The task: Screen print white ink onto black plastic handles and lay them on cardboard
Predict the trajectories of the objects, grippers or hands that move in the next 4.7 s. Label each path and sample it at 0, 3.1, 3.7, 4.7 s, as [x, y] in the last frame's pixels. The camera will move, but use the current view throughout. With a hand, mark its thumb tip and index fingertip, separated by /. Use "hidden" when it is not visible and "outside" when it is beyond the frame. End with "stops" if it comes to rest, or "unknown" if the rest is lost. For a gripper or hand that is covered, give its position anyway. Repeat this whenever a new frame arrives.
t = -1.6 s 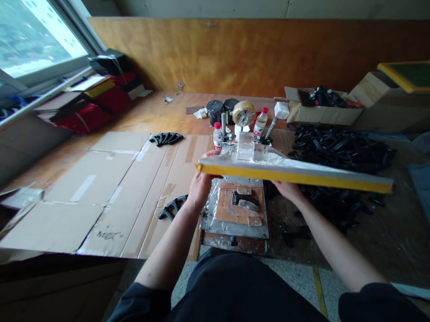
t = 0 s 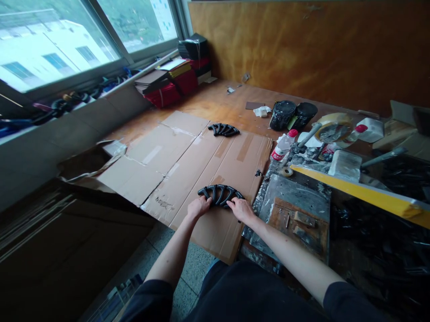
screen printing frame: [366, 183] [371, 263] [329, 241] [373, 209]
clear block squeegee: [345, 166] [345, 166] [330, 253] [384, 181]
bunch of black plastic handles: [219, 193] [234, 149] stops
left hand: [212, 198]/[206, 203] [304, 220]/[296, 213] [280, 224]/[273, 211] unknown

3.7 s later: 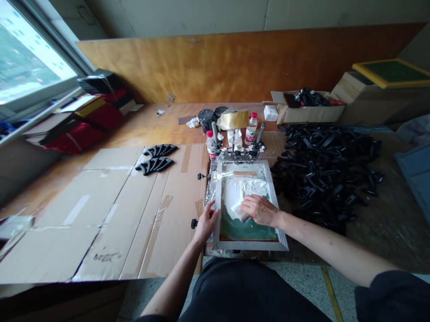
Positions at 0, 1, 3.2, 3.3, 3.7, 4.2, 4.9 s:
screen printing frame: [247, 203] [264, 166] [261, 161] [261, 161] [261, 161] [254, 203] [247, 203]
clear block squeegee: [241, 211] [240, 148] [240, 148] [240, 148] [240, 148] [240, 148] [244, 215]
black plastic handle: hidden [244, 203] hidden [186, 221] stops
black plastic handle: hidden hidden [283, 194] [251, 201] [237, 205] hidden hidden
right hand: [247, 207]/[245, 210] [267, 179]/[270, 181] [282, 198]/[284, 192] [257, 203]/[251, 197] [241, 205]/[234, 201] unknown

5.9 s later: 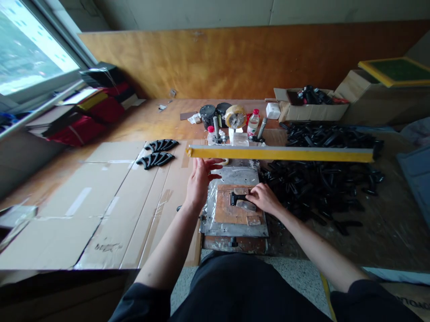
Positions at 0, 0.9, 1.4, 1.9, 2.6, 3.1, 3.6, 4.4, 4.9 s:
screen printing frame: [267, 152] [246, 157] [258, 152] [248, 201] [247, 200] [248, 200] [270, 153] [256, 156] [263, 153]
clear block squeegee: [240, 140] [240, 140] [240, 140] [240, 140] [244, 208] [236, 179] [239, 139] stops
black plastic handle: [241, 198] hidden hidden [178, 215] stops
black plastic handle: hidden [308, 212] [238, 199] hidden hidden hidden [242, 198] [167, 222] [168, 222]
black plastic handle: hidden hidden hidden hidden hidden hidden hidden [288, 221] [240, 200]
right hand: [252, 192]/[256, 192] [315, 217]/[308, 211] [243, 201]/[236, 199] [277, 180]/[274, 177] [246, 209]/[243, 211] [234, 186]/[231, 178] [253, 189]/[258, 189] [286, 212]/[283, 215] [246, 198]/[238, 195]

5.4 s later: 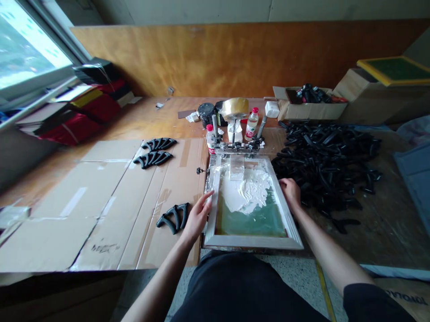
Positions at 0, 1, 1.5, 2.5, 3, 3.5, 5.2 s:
screen printing frame: [249, 199] [244, 198] [255, 189] [267, 153] [267, 153] [252, 196] [270, 152]
clear block squeegee: [236, 168] [237, 208] [236, 137] stops
black plastic handle: hidden hidden hidden [155, 237] [160, 227] stops
black plastic handle: hidden hidden hidden [289, 225] [236, 199] hidden [240, 197]
left hand: [212, 199]/[213, 193] [217, 206]/[214, 198] [200, 176]/[212, 176] [167, 227]/[172, 235] [187, 185]/[189, 190] [204, 189]/[213, 188] [196, 154]/[208, 152]
right hand: [277, 176]/[274, 175] [242, 207]/[239, 208] [276, 149]/[272, 146] [299, 224]/[289, 222] [239, 200]/[241, 199] unknown

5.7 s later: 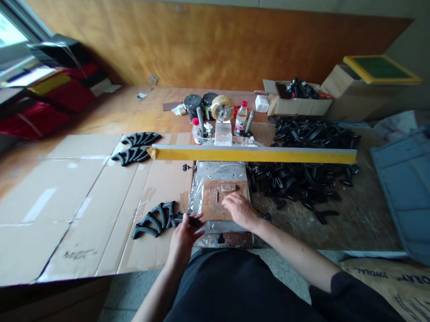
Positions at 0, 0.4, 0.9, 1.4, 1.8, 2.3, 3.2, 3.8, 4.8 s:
screen printing frame: [243, 153] [243, 153] [243, 153] [238, 190] [233, 194] [234, 195] [266, 148] [253, 136] [253, 136]
clear block squeegee: [223, 134] [223, 134] [223, 134] [223, 134] [221, 174] [223, 196] [220, 129] [220, 129] hidden
black plastic handle: [144, 230] [144, 230] [144, 230] [144, 230] [144, 230] [144, 230] [144, 230] [144, 230] [134, 238]
black plastic handle: [188, 220] [138, 241] [135, 243] [135, 243] [135, 243] [135, 243] [135, 243] [135, 243] [129, 253]
black plastic handle: hidden [267, 191] [220, 197] hidden hidden hidden [221, 199] [153, 232] [150, 211]
left hand: [188, 216]/[197, 217] [145, 233]/[153, 242] [175, 176]/[180, 182] [184, 186]/[196, 185] [204, 207]/[201, 197] [203, 207]/[200, 198] [176, 154]/[191, 151] [173, 225]/[186, 222] [142, 242]/[149, 251]
right hand: [229, 205]/[225, 208] [270, 194]/[267, 193] [220, 195]/[223, 195] unknown

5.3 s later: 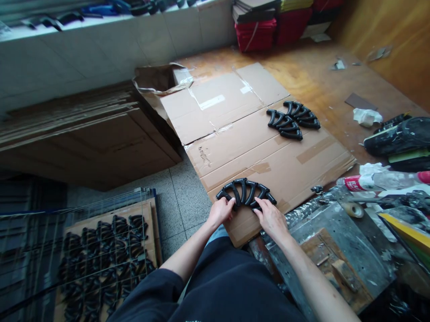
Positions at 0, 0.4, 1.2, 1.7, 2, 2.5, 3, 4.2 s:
black plastic handle: [252, 191] [252, 191] [252, 191] [252, 191] [252, 191] [253, 189] [251, 191] [242, 183]
black plastic handle: [243, 190] [243, 190] [243, 190] [243, 190] [246, 185] [244, 183] [241, 184] [231, 184]
black plastic handle: [234, 191] [235, 190] [236, 186] [237, 186] [238, 182] [235, 182] [232, 183] [222, 186]
black plastic handle: [224, 194] [224, 193] [226, 187] [227, 187] [227, 185] [226, 185] [222, 185] hidden
black plastic handle: [270, 198] [270, 198] [273, 197] [275, 197] [275, 196] [277, 195] [279, 194] [275, 185]
left hand: [234, 198]/[231, 208] [235, 197]/[231, 206] [235, 193]/[231, 201] [235, 192]/[230, 202] [242, 194]/[240, 194] [249, 198]/[249, 193] [247, 197]/[246, 197] [247, 197]/[245, 197]
right hand: [257, 209]/[255, 198] [257, 209]/[255, 198] [258, 209]/[257, 196] [259, 207]/[257, 196] [259, 208]/[258, 196] [259, 202]/[258, 197] [262, 201]/[261, 198] [261, 193]/[265, 194]

